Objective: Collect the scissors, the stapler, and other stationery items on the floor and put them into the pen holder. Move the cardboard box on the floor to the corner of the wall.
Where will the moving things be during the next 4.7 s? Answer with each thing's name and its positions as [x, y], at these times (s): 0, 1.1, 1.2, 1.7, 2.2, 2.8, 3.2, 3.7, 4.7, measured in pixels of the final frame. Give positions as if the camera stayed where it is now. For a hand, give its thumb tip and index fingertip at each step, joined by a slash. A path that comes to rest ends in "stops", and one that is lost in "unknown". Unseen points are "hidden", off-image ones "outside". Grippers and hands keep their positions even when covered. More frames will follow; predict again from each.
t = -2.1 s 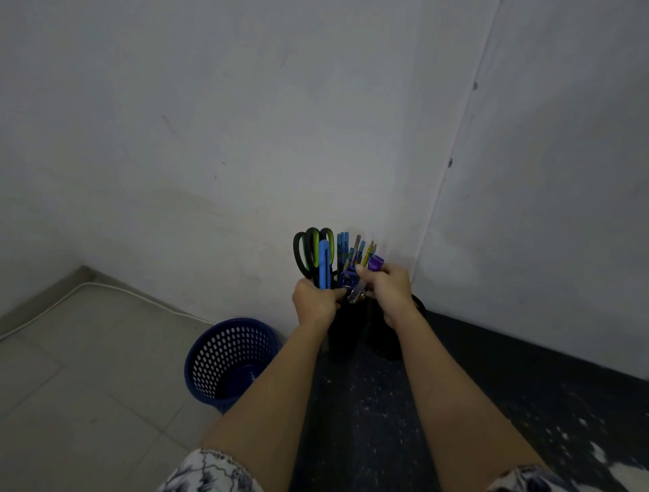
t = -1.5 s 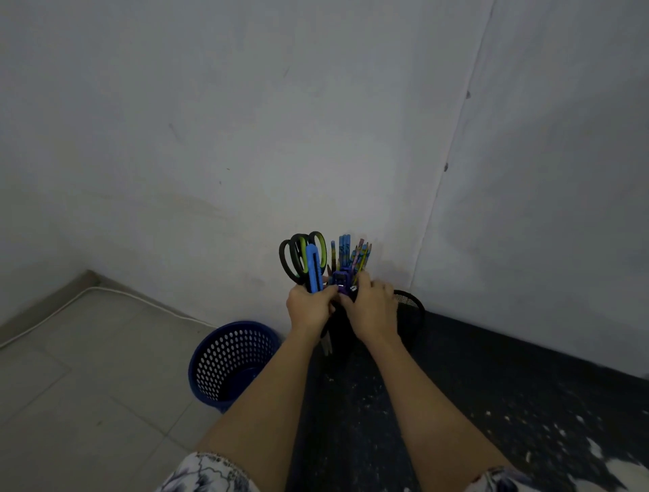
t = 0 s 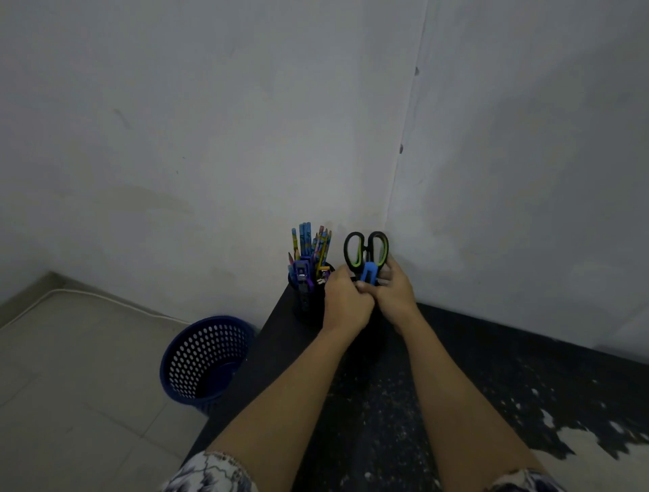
green-black scissors and blue cutter: [367, 262] [369, 270] [368, 271] [357, 286] hidden hidden hidden hidden hidden
bunch of pencils and purple stationery: [322, 260] [319, 262] [318, 263] [302, 273] hidden hidden hidden hidden hidden
black mesh pen holder: [308, 296] [309, 299] [308, 302] [294, 318] hidden hidden hidden hidden hidden
black mesh pen holder: hidden [357, 302] [358, 304] [340, 332] hidden hidden hidden hidden hidden
left hand: [361, 290]/[358, 275] [316, 329]/[307, 296] [312, 334]/[302, 302] [123, 415]/[120, 387] outside unknown
right hand: [357, 284]/[372, 257] [345, 322]/[382, 297] [350, 328]/[384, 302] [214, 361]/[245, 325] outside outside outside outside outside

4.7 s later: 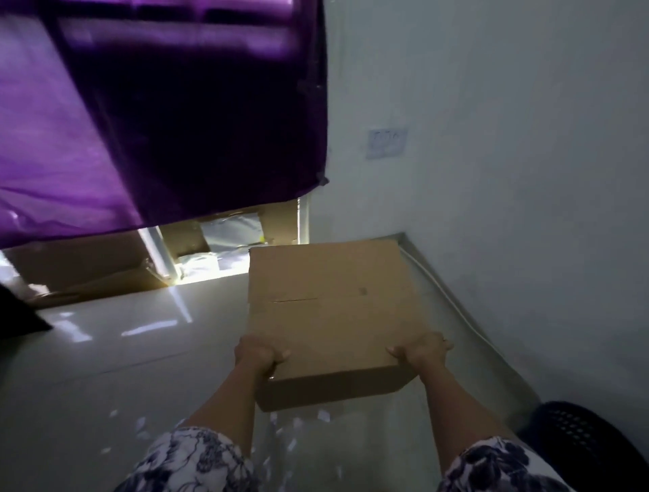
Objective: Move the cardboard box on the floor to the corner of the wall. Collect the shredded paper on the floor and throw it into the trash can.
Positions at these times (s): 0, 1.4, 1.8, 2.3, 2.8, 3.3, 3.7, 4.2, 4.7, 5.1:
brown cardboard box: [337, 317] [395, 233] [383, 256] [379, 249] stops
left hand: [294, 351]/[267, 348] [391, 233]/[375, 234] [380, 257]/[368, 257] [378, 256]/[363, 244] [377, 255]/[362, 244] [389, 255]/[368, 242] [391, 238]/[364, 224] [386, 315]/[351, 293] [301, 410]/[258, 384] outside
right hand: [387, 344]/[425, 342] [435, 230]/[449, 231] [413, 256]/[427, 254] [410, 245]/[421, 244] [406, 248]/[419, 242] [414, 249]/[426, 237] [413, 229]/[424, 216] [425, 296]/[435, 279] [367, 377]/[379, 354] outside/[308, 467]

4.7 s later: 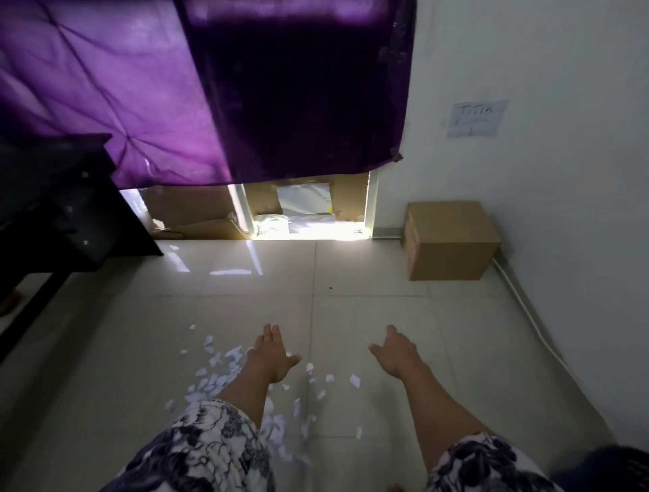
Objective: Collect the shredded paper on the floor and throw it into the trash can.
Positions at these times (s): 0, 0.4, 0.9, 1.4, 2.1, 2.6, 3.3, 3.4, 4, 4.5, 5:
pile of shredded white paper: [231, 380] [231, 380] [231, 380] [244, 400] [258, 381] [254, 356] stops
handful of shredded white paper: hidden hidden hidden hidden [252, 415] [256, 400] [286, 384] [298, 387] [440, 394] outside outside
left hand: [301, 352]/[272, 321] [172, 437]/[159, 411] [168, 458]/[159, 437] [223, 441]/[214, 425] [231, 412]/[227, 406] [244, 413]/[248, 408] [273, 402]/[280, 395] [287, 404]/[294, 398] [434, 407]/[441, 395] outside outside
right hand: [370, 342]/[391, 327] [271, 427]/[299, 402] [253, 434]/[275, 414] [248, 448]/[264, 430] [247, 416]/[270, 397] [250, 411]/[253, 404] [278, 400]/[281, 391] [291, 403]/[291, 394] [435, 410]/[434, 398] outside outside

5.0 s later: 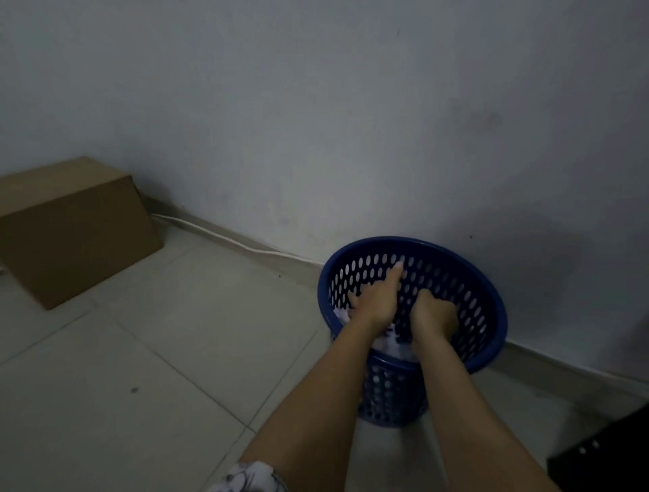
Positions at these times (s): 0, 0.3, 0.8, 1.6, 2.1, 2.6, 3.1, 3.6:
left hand: [407, 255]/[392, 275] [379, 263]/[382, 296] [48, 422]/[46, 410] unknown
right hand: [425, 294]/[412, 301] [418, 282]/[412, 297] [146, 374]/[154, 371] outside unknown

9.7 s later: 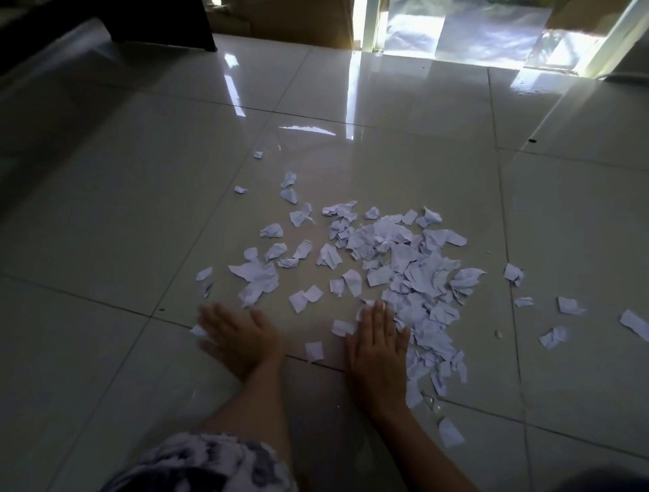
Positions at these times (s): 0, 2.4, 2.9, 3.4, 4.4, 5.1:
pile of shredded white paper: [406, 272] hidden hidden hidden outside [430, 229]

